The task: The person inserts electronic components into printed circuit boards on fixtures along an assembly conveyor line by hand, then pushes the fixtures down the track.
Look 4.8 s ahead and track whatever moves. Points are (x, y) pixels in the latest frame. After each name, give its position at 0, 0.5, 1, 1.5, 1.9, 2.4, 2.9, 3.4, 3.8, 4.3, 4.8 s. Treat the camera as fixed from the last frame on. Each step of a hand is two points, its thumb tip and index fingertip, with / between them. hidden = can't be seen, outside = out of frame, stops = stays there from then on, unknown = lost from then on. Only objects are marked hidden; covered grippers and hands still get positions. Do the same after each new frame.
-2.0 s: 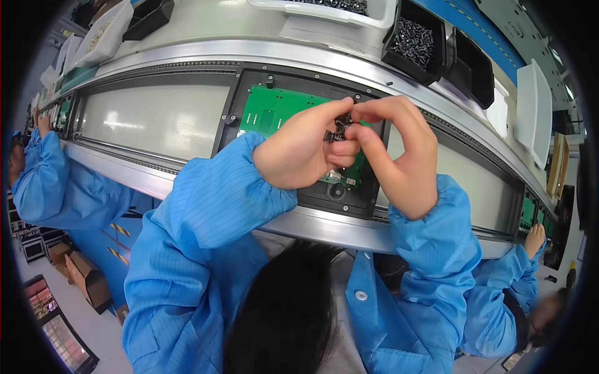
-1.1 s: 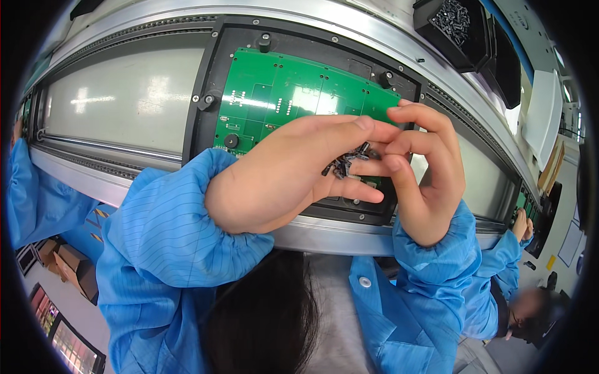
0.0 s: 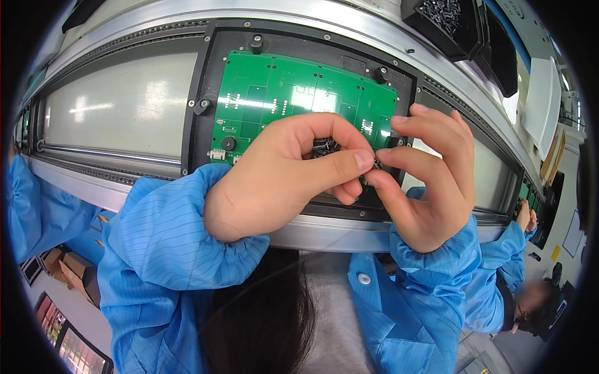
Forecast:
handful of small black capacitors: (324, 149) (293, 105) (298, 113) (288, 125) (289, 124) (301, 139) (286, 158) (225, 172) (235, 165) (261, 180) (270, 169)
small black capacitor: (377, 163) (368, 148) (374, 153) (372, 156) (371, 157) (373, 154) hidden hidden hidden hidden hidden
left hand: (366, 165)/(366, 156) (299, 51)/(328, 78) (314, 58)/(344, 85) (293, 79)/(329, 108) (296, 72)/(338, 102) (307, 80)/(357, 112) (267, 104)/(331, 124) (234, 110)/(286, 123) (221, 107)/(275, 120) (246, 124)/(317, 141) (248, 107)/(319, 125)
right hand: (384, 170)/(389, 160) (384, 160)/(384, 153) (391, 160)/(389, 154) (388, 165)/(386, 161) (388, 163)/(387, 161) (389, 156)/(386, 149) (405, 137)/(419, 102) (291, 163)/(304, 152) (269, 148)/(272, 141) (293, 179)/(292, 160) (320, 175)/(315, 159)

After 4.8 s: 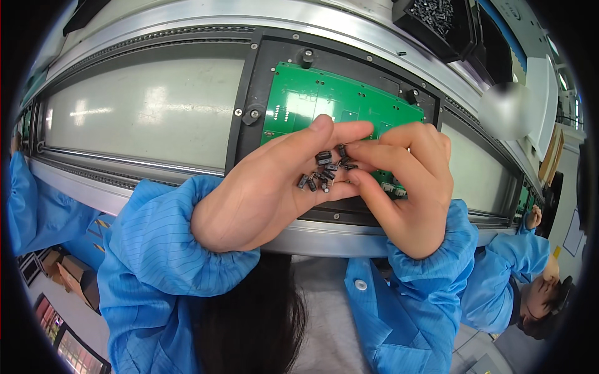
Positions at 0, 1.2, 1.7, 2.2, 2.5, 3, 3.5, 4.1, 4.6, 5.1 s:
handful of small black capacitors: (325, 169) (321, 194) (322, 184) (317, 184) (313, 182) (304, 171) (304, 170) (300, 144) (259, 164) (249, 119)
small black capacitor: hidden (404, 169) (410, 167) (404, 141) (408, 135) (422, 138) (424, 150) (454, 142) (444, 157) (463, 155)
left hand: (314, 109)/(364, 131) (352, 142)/(366, 178) (328, 121)/(374, 169) (311, 107)/(377, 148) (296, 98)/(375, 138) (289, 88)/(365, 122) (291, 89)/(368, 121) (265, 67)/(344, 81) (260, 78)/(268, 137) (251, 50)/(249, 92)
right hand: (362, 178)/(362, 162) (401, 176)/(392, 164) (404, 176)/(393, 164) (405, 156)/(404, 140) (414, 147)/(417, 134) (420, 151)/(421, 136) (424, 158)/(410, 144) (444, 149)/(440, 134) (437, 164)/(432, 145) (460, 162)/(456, 151)

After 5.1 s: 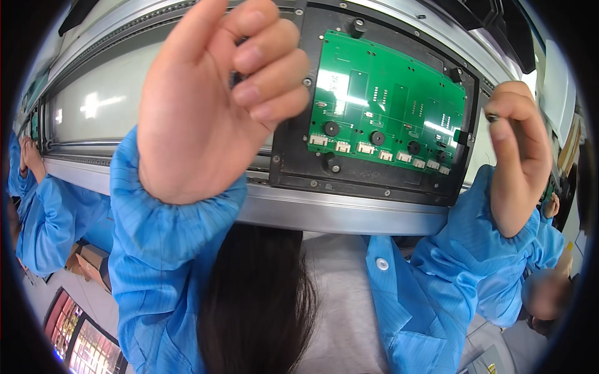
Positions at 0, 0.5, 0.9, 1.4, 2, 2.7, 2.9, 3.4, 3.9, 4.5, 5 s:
handful of small black capacitors: (238, 67) (217, 64) (219, 63) (222, 65) (220, 63) (212, 64) (211, 66) (232, 70) (326, 102) (327, 120) (337, 109)
small black capacitor: (492, 117) (406, 130) (410, 134) (410, 132) (410, 130) (412, 131) (412, 131) (418, 127) hidden hidden hidden
left hand: outside/(234, 35) (218, 3)/(212, 40) outside/(214, 35) outside/(217, 39) outside/(217, 39) (210, 5)/(213, 43) (207, 10)/(222, 41) (212, 10)/(260, 20) (279, 27)/(369, 56) (290, 68)/(354, 89) (343, 126)/(353, 135)
right hand: (490, 124)/(485, 112) (429, 136)/(430, 132) (431, 137)/(433, 132) (431, 134)/(432, 129) (432, 133)/(433, 128) (432, 129)/(431, 127) (429, 130)/(430, 129) (438, 114)/(437, 109) (327, 165)/(338, 133) (343, 140)/(354, 140) (385, 138)/(404, 134)

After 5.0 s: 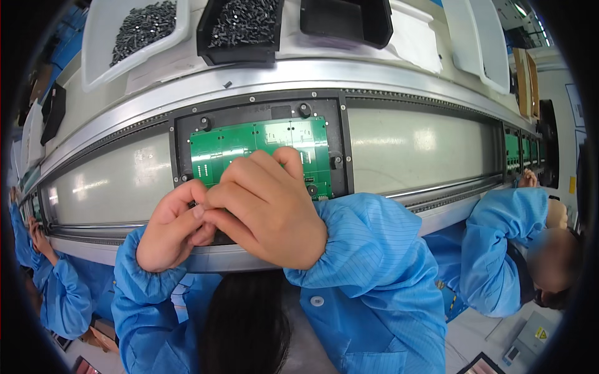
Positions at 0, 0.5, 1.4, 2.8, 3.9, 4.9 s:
handful of small black capacitors: (195, 195) (193, 188) (169, 169) (175, 170) hidden (200, 205)
small black capacitor: (202, 209) (215, 188) (252, 171) (265, 181) (271, 178) (234, 205)
left hand: (199, 204)/(212, 206) (208, 187)/(216, 188) (165, 148)/(185, 140) (172, 148)/(189, 144) (85, 145)/(93, 141) (220, 207)/(226, 212)
right hand: (211, 208)/(215, 203) (225, 189)/(224, 187) (265, 178)/(261, 175) (277, 180)/(273, 180) (287, 177)/(280, 177) (245, 205)/(241, 200)

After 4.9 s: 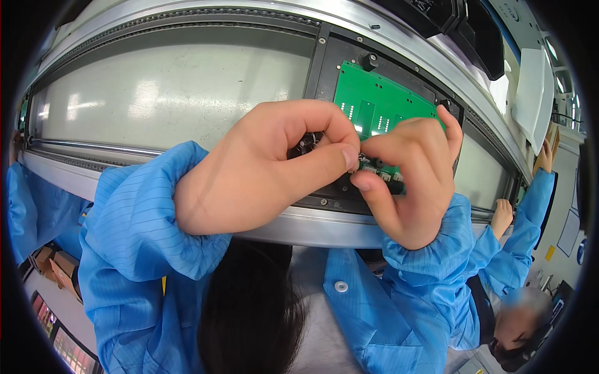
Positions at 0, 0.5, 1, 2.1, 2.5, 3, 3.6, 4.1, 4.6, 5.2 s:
handful of small black capacitors: (305, 144) hidden hidden hidden (317, 146) (314, 117) (316, 116) (319, 122) (329, 140) (329, 141)
small black capacitor: (359, 162) (368, 168) (371, 165) (372, 170) (375, 168) (402, 147) (404, 149) hidden hidden hidden
small black capacitor: hidden hidden hidden hidden hidden hidden hidden hidden (325, 166) (382, 157)
left hand: (344, 158)/(349, 167) (331, 171)/(347, 170) (333, 171)/(351, 167) (330, 177)/(350, 173) (347, 174)/(356, 176) (343, 123)/(355, 138) (347, 122)/(357, 134) (314, 59)/(365, 99) (307, 66)/(372, 114) (361, 133)/(379, 153)
right hand: (364, 166)/(367, 158) (358, 174)/(366, 172) (368, 171)/(375, 172) (360, 179)/(372, 176) (371, 176)/(379, 164) (419, 153)/(418, 149) (419, 155)/(419, 153) (418, 148)/(421, 135) (343, 170)/(340, 153) (370, 168)/(373, 152)

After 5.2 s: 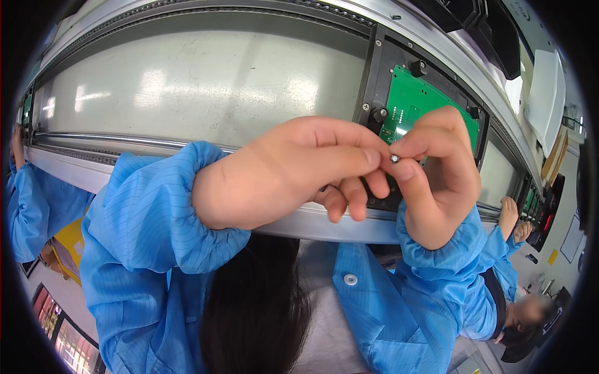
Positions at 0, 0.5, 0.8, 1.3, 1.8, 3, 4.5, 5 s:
handful of small black capacitors: (338, 139) (339, 140) (337, 136) (336, 148) (317, 137) hidden hidden hidden
small black capacitor: (395, 159) (389, 154) (395, 155) (388, 164) (415, 146) hidden (417, 144) (409, 150)
left hand: (373, 133)/(392, 154) (376, 156)/(385, 158) (377, 153)/(380, 158) (374, 167)/(373, 172) (336, 93)/(357, 132) unknown
right hand: (381, 170)/(385, 154) (384, 163)/(388, 148) (385, 167)/(395, 148) (397, 177)/(395, 162) (426, 154)/(426, 147) unknown

